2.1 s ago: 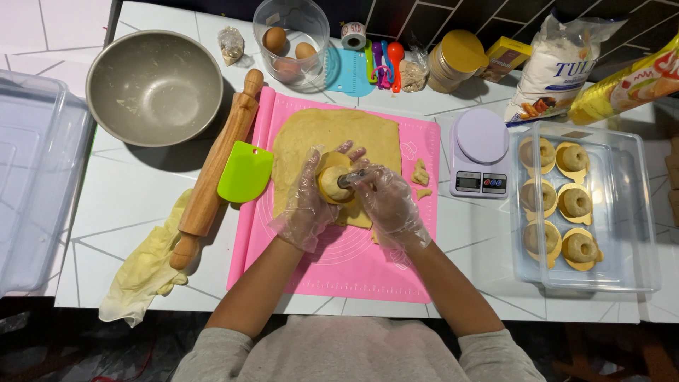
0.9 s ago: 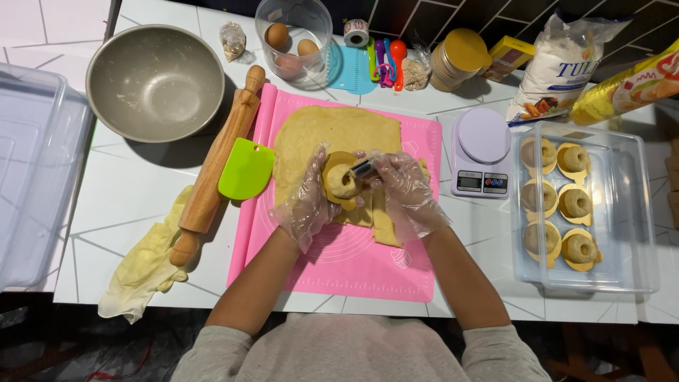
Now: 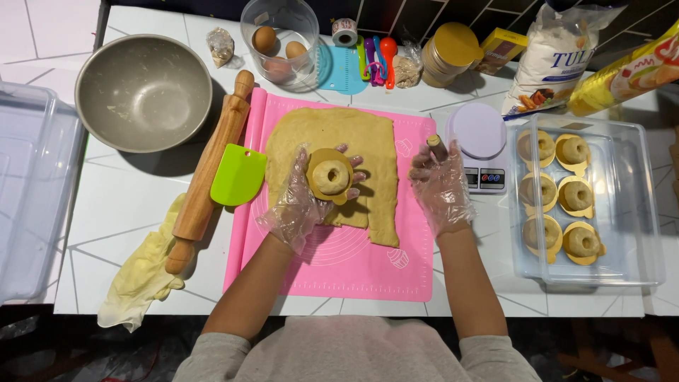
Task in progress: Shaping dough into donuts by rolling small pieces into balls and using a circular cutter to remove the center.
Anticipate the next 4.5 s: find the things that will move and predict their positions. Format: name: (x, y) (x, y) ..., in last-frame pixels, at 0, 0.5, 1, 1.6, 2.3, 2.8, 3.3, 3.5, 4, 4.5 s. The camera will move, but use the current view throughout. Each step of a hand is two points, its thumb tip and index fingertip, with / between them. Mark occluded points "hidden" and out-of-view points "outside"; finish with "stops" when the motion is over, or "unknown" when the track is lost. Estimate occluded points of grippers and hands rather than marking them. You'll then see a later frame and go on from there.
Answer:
small metal cylindrical cutter: (436, 146) (441, 153) (445, 151) (439, 153) (441, 148) (439, 148) (452, 151) (443, 153) (429, 153) (422, 161)
small dough center plug: (433, 140) (441, 149) (445, 147) (439, 143) (427, 144) (428, 141) (435, 150) (433, 150) (415, 152) (410, 161)
right hand: (447, 138)/(440, 155) (456, 138)/(440, 150) (463, 138)/(448, 152) (449, 139)/(436, 141) (436, 142)/(434, 150) (458, 143)/(455, 158) (447, 144)/(442, 155) (462, 146)/(452, 165) (431, 142)/(422, 158) (425, 156)/(435, 158)

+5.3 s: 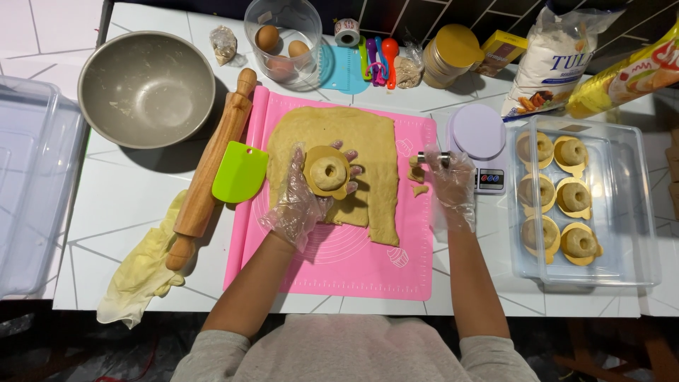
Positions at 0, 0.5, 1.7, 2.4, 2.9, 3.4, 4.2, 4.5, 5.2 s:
dough donut on gold paper base: (328, 171) (328, 171) (336, 179) (338, 180) (337, 180) (338, 181) (334, 178) (335, 176) (341, 173)
small metal cylindrical cutter: (429, 157) (424, 155) (424, 127) stops
left hand: (301, 148)/(340, 142) (300, 148)/(339, 141) (316, 153)/(354, 151) (319, 154)/(348, 159) (316, 151)/(346, 156) (322, 154)/(335, 156) (314, 159)/(342, 141) (306, 157)/(340, 147) (313, 157)/(346, 151)
right hand: (425, 146)/(426, 165) (426, 144)/(422, 163) (403, 158)/(395, 146) (329, 207)/(344, 183) (343, 199)/(348, 181) (338, 206)/(345, 187) (335, 205)/(342, 181) (334, 202)/(345, 176) (363, 178)/(367, 172)

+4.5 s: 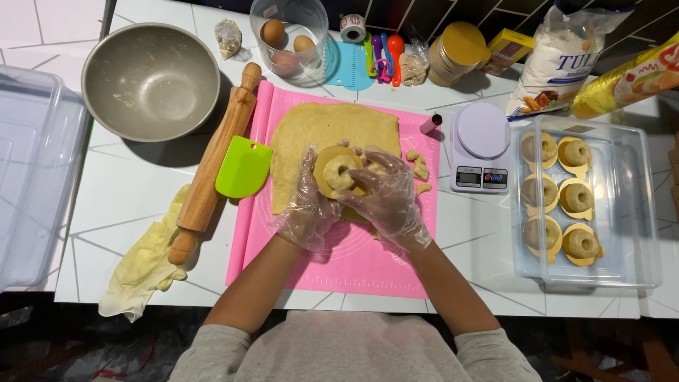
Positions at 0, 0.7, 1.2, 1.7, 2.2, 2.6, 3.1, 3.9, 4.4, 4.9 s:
dough donut on gold paper base: (339, 172) (346, 169) (356, 193) (353, 189) (336, 167) (339, 167) (341, 166) (339, 171) stops
left hand: (311, 152)/(345, 142) (318, 152)/(351, 147) (339, 154)/(373, 171) (334, 151)/(370, 168) (303, 145)/(340, 139) (302, 144)/(343, 137) (316, 151)/(349, 149) (319, 158)/(348, 138) (321, 156)/(347, 145) (315, 151)/(351, 153)
right hand: (339, 198)/(350, 172) (368, 175)/(372, 169) (388, 155)/(360, 157) (383, 155)/(358, 155) (374, 164)/(358, 155) (376, 171)/(370, 156) (334, 184)/(349, 167) (328, 185)/(350, 161) (330, 191)/(342, 170) (349, 187)/(348, 168)

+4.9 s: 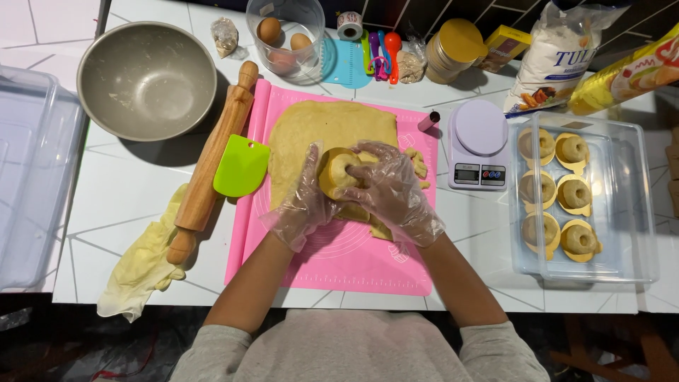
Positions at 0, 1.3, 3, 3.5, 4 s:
dough donut on gold paper base: (341, 171) (360, 183) (609, 175) (604, 176) (604, 176)
left hand: (313, 149)/(349, 152) (345, 147)/(355, 150) (317, 187)/(335, 176) (347, 164)/(346, 180) (368, 181)/(372, 189)
right hand: (347, 185)/(346, 166) (381, 170)/(379, 165) (594, 194)/(600, 201) (625, 203)/(627, 189) (582, 195)/(572, 174)

